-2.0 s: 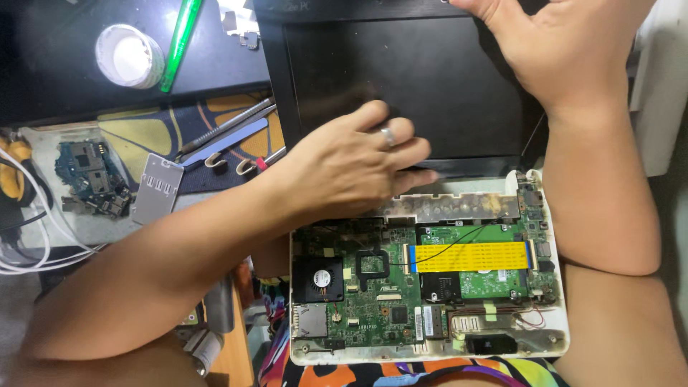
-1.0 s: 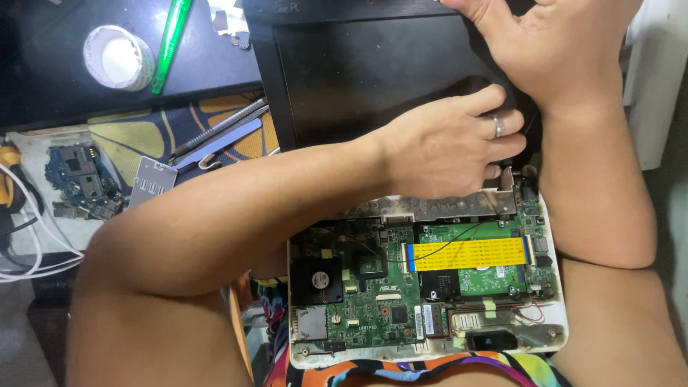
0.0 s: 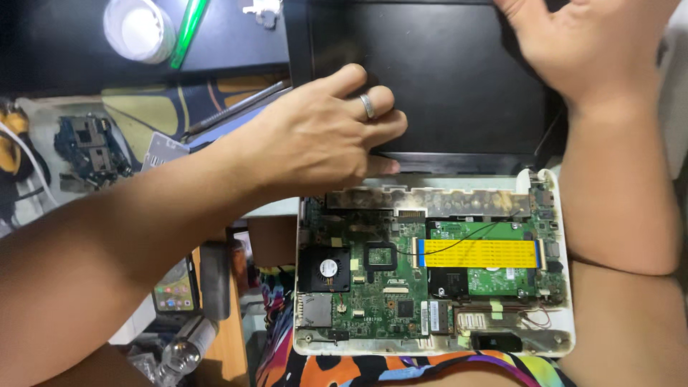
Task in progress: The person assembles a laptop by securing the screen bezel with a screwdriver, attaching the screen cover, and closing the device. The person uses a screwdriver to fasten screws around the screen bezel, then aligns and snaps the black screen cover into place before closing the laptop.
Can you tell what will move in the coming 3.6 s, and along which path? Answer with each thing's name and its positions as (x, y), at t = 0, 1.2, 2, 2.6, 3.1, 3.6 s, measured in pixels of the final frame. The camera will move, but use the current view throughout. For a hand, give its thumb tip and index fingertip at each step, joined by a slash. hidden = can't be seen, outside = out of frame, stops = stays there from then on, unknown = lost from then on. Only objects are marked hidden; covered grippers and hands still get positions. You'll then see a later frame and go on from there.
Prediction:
left hand: (389, 181)/(343, 162) (386, 189)/(347, 183) (382, 179)/(409, 173) (478, 179)/(498, 176) (494, 179)/(516, 171) (213, 147)/(207, 144)
right hand: (513, 19)/(543, 2) (502, 21)/outside unknown

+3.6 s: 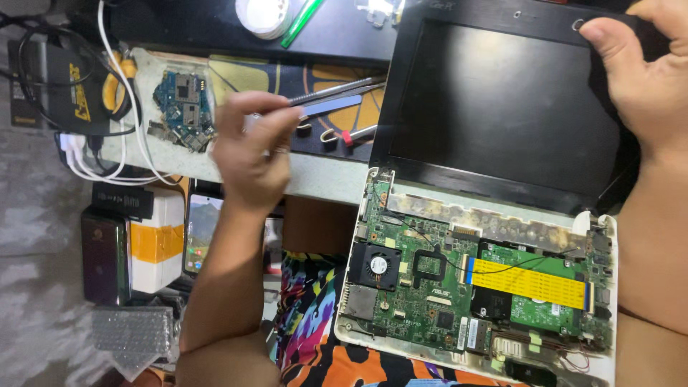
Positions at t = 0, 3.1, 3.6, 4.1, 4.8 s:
white ASUS netbook with black screen: (489, 215) hidden hidden hidden (483, 264)
small cream plastic hinge cover: (329, 137) hidden (373, 159) (359, 158) (342, 157)
left hand: (297, 119)/(296, 114) (378, 180)/(399, 160) (346, 179)/(369, 157) (350, 177)/(362, 160) (340, 173)/(338, 163)

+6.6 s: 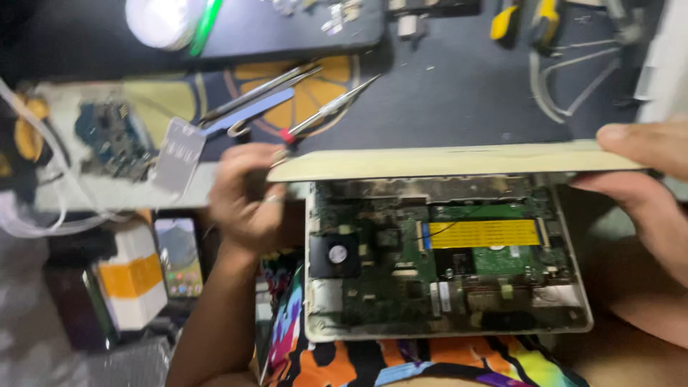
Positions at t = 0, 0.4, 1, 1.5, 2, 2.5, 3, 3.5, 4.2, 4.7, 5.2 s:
white ASUS netbook with black screen: (443, 231) (456, 232) (454, 232) (452, 233) (450, 232) (460, 225) (464, 220) (461, 212) (480, 141) (481, 115) (459, 142)
small cream plastic hinge cover: (294, 150) (294, 140) (317, 133) (307, 139) (311, 144) (297, 142) (283, 140) (269, 138) stops
left hand: (285, 173)/(273, 157) (304, 184)/(297, 145) (323, 158)/(317, 143) (321, 165)/(316, 147) (317, 164)/(318, 149) (243, 149)/(253, 125) (273, 142)/(273, 130) (334, 234)/(331, 237) (328, 173)/(318, 134) (336, 134)/(302, 103) (320, 129)/(299, 107)
right hand: (605, 207)/(621, 162) (636, 169)/(591, 151) (593, 160)/(579, 146) (594, 165)/(583, 149) (589, 166)/(577, 152) (597, 149)/(593, 140) (602, 149)/(597, 144) (596, 146)/(599, 115) (651, 174)/(619, 93) (637, 140)/(598, 92) (618, 129)/(597, 107)

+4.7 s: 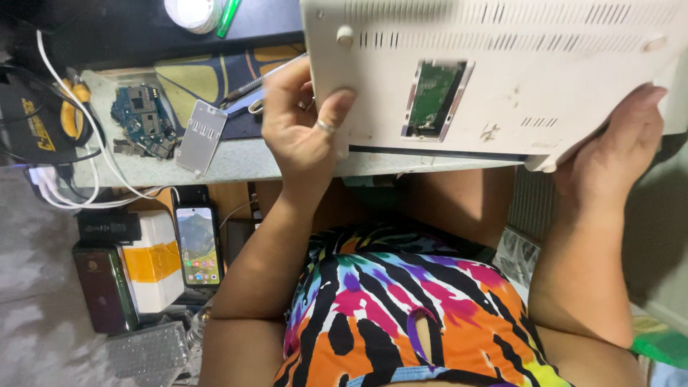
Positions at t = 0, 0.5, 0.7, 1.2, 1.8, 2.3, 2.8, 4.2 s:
white ASUS netbook with black screen: (489, 81) (468, 106) (473, 121) (475, 140) (472, 123) (459, 122) (463, 115) (471, 125)
left hand: (347, 97)/(316, 69) (332, 92)/(312, 71) (318, 123)/(334, 111) (353, 181)/(334, 143) (339, 161)/(339, 130) (342, 177)/(320, 143) (352, 175)/(319, 172) (360, 165)/(344, 165)
right hand: (650, 103)/(611, 63) (630, 92)/(608, 74) (634, 98)/(613, 81) (616, 104)/(588, 104) (439, 203)/(457, 165) (396, 179)/(373, 160) (396, 175)/(372, 158) (400, 173)/(405, 161)

